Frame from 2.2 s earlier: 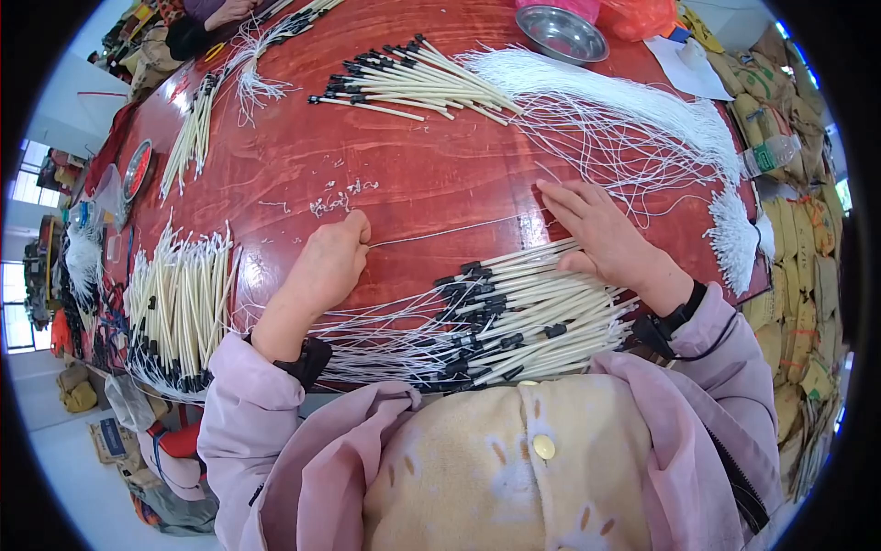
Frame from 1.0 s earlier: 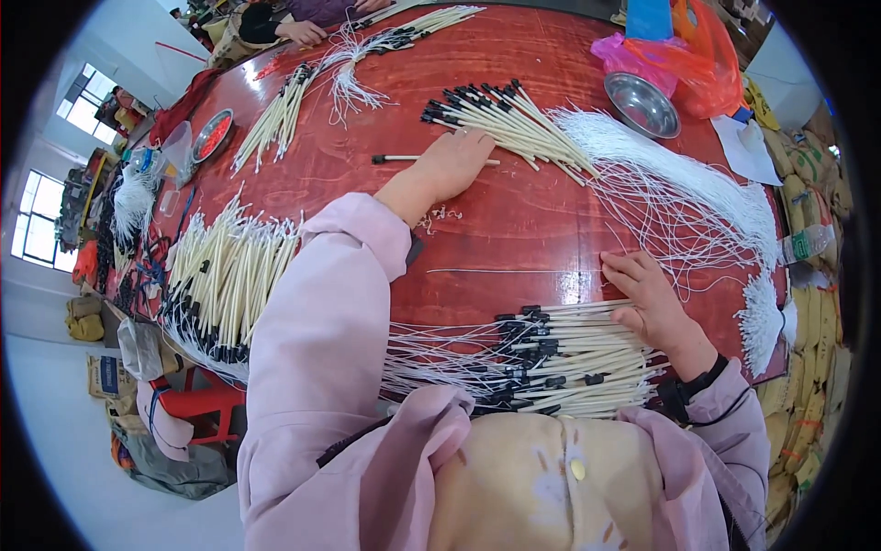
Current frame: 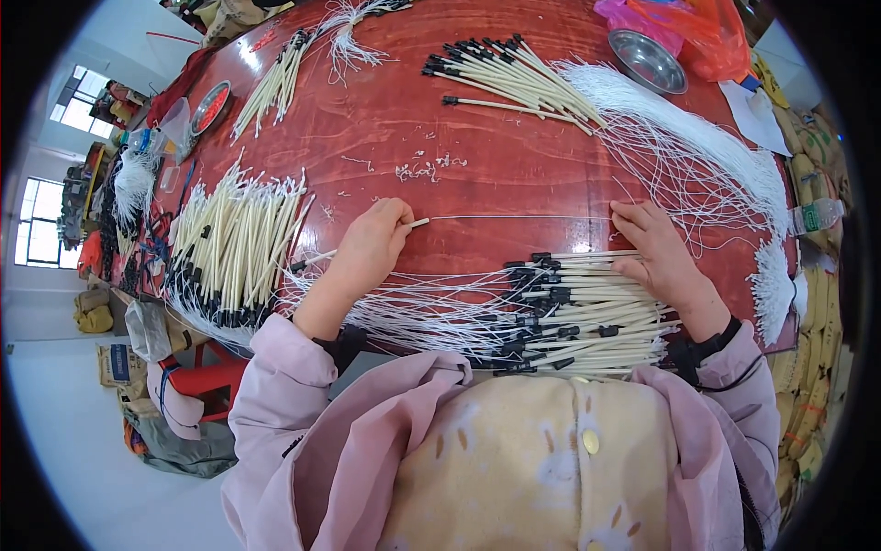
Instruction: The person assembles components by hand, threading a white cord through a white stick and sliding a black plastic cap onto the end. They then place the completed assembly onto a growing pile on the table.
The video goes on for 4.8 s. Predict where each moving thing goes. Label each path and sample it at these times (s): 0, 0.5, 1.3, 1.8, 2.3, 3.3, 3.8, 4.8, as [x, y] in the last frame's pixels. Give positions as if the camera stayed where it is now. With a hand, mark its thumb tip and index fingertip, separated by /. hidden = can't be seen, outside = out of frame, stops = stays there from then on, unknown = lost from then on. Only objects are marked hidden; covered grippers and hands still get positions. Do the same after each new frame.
white stick with black cap: [361, 244] [371, 235] [509, 205] [529, 214] [606, 254] hidden hidden hidden
white stick with black cap: [508, 106] [508, 106] [508, 106] [508, 106] [508, 106] [508, 106] [508, 106] [357, 225]
white cord: [520, 216] [525, 215] [504, 205] [448, 221] [488, 273] hidden hidden hidden
left hand: [404, 226]/[405, 219] [420, 218]/[418, 212] [418, 194]/[405, 197] [378, 202]/[370, 197] [308, 236]/[302, 212] [441, 206]/[437, 199] [472, 174]/[465, 150] [398, 208]/[398, 199]
right hand: [610, 271]/[619, 217] [609, 272]/[621, 218] [575, 227]/[571, 191] [598, 216]/[603, 213] [654, 332]/[662, 297] [616, 230]/[623, 176] [607, 251]/[620, 195] [605, 245]/[617, 187]

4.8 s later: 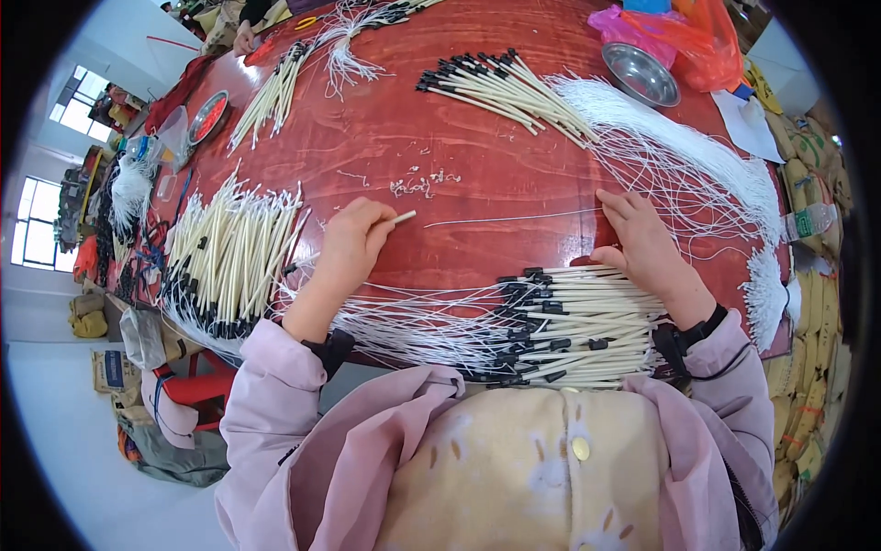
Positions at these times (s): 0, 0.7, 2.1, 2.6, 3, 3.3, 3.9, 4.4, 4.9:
white stick with black cap: [351, 240] [360, 253] [541, 253] [597, 268] hidden hidden hidden hidden hidden
white cord: [511, 218] [511, 217] [439, 248] [479, 286] hidden hidden hidden hidden hidden
white cord: hidden hidden hidden hidden hidden [554, 218] [518, 230] [512, 234] [520, 232]
left hand: [391, 223]/[392, 214] [399, 237]/[400, 228] [307, 204]/[305, 199] [505, 177]/[509, 151] [603, 168]/[604, 164] [478, 215]/[483, 206] [418, 240]/[418, 237] [496, 157]/[494, 139] [522, 117]/[527, 111]
right hand: [596, 258]/[608, 201] [594, 260]/[608, 202] [614, 257]/[616, 256] [629, 344]/[643, 301] [629, 305]/[633, 265] [620, 270]/[623, 214] [611, 283]/[613, 213] [608, 292]/[610, 227] [610, 285]/[612, 229]

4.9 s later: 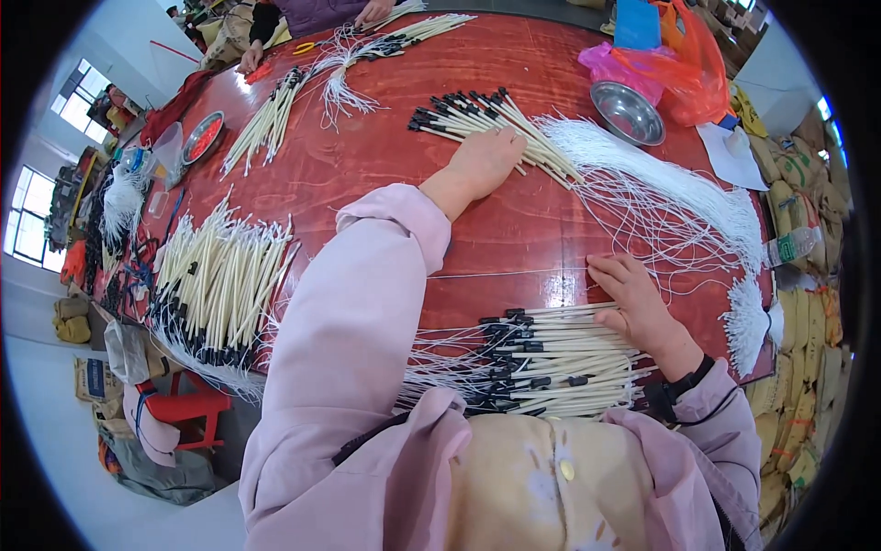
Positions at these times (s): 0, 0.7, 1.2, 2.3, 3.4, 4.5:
white stick with black cap: hidden [349, 273] [342, 297] [495, 263] hidden hidden
white cord: hidden hidden hidden hidden [619, 246] [523, 285]
left hand: [510, 158]/[515, 151] [397, 257]/[395, 250] [392, 285]/[391, 278] [436, 255]/[422, 245] [574, 260]/[580, 248] [430, 266]/[421, 268]
right hand: [591, 324]/[593, 268] [598, 304]/[599, 267] [591, 308]/[594, 268] [556, 289]/[561, 257] [628, 315]/[630, 278] [603, 311]/[615, 246]

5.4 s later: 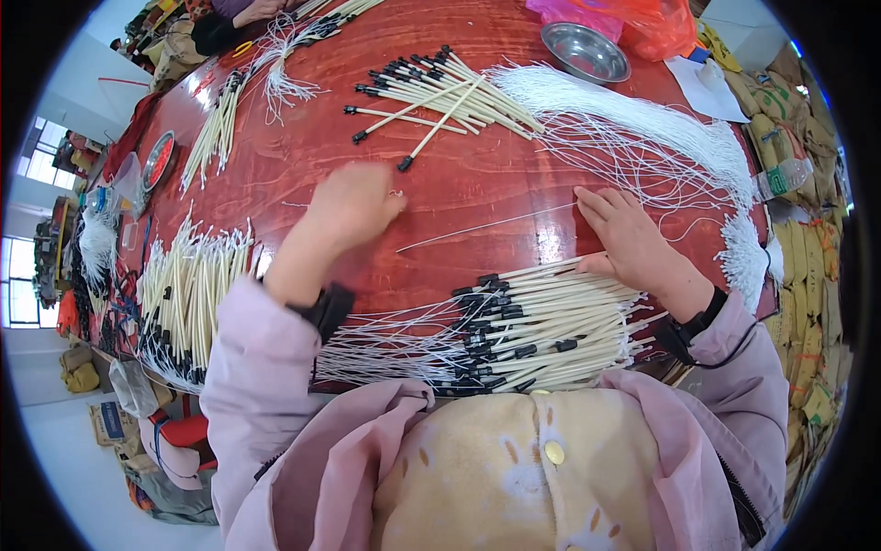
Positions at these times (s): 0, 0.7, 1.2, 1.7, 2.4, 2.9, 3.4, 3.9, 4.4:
white stick with black cap: [443, 120] [380, 178] [322, 286] [357, 266] [406, 240] [455, 222] [484, 254] [551, 268] hidden
white cord: [486, 225] [484, 223] [481, 221] [481, 221] [489, 219] [455, 221] [385, 251] hidden hidden
left hand: [404, 194]/[382, 192] [401, 168]/[412, 152] [337, 280]/[341, 266] unknown
right hand: [574, 273]/[585, 198] [566, 266]/[583, 199] [565, 260]/[582, 199] [567, 267]/[585, 204] [559, 267]/[571, 208] [546, 233]/[535, 190] [571, 248]/[573, 245] [600, 323]/[604, 286] [593, 266]/[592, 217]

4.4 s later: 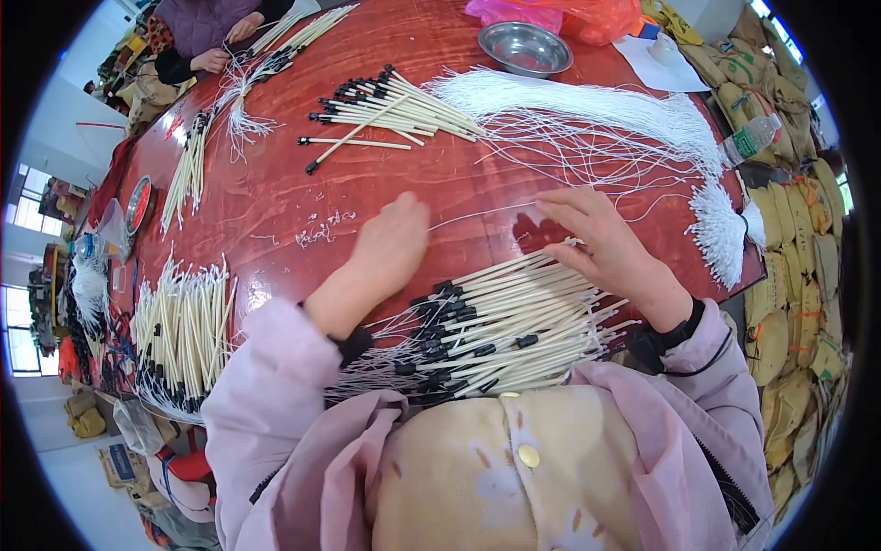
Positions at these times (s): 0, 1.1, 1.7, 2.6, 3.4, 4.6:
white stick with black cap: [358, 129] [358, 129] [366, 135] [281, 323] [303, 300] [447, 248]
white cord: [478, 212] [426, 240] [426, 242] [416, 240] [424, 234] [351, 271]
left hand: [417, 231]/[417, 221] [343, 265]/[338, 247] [401, 117]/[402, 105] [305, 303]/[307, 294] [334, 278]/[336, 268] [268, 273]/[263, 273]
right hand: [550, 260]/[543, 212] [520, 269]/[515, 202] [517, 271]/[518, 203] [513, 260]/[514, 199] [514, 261]/[515, 201] [539, 236]/[540, 233]

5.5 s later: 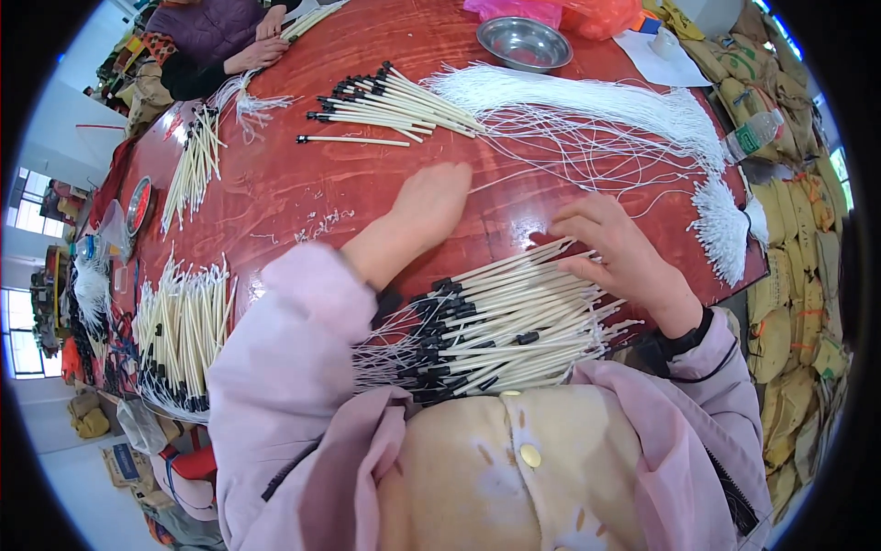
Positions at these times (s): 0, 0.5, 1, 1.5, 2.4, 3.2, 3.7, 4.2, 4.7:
white stick with black cap: [354, 139] [354, 139] [354, 139] [351, 152] [285, 304] [376, 242] [402, 234] [420, 245] [509, 261]
white cord: [523, 171] [437, 232] [433, 232] [424, 238] [424, 233] [431, 224] [400, 234] [390, 254] [393, 317]
left hand: [455, 189]/[455, 182] [349, 280]/[350, 269] [355, 239]/[347, 225] [396, 138]/[393, 131] [315, 280]/[312, 276] [419, 231]/[421, 220] [323, 224]/[315, 223] [317, 270]/[309, 269] [236, 305]/[229, 287]
right hand: [562, 274]/[558, 233] [530, 247]/[522, 186] [523, 262]/[526, 195] [516, 263]/[523, 195] [516, 259]/[521, 193] [505, 271]/[511, 200] [491, 232]/[475, 190] [494, 223]/[496, 221] [582, 333]/[581, 302]

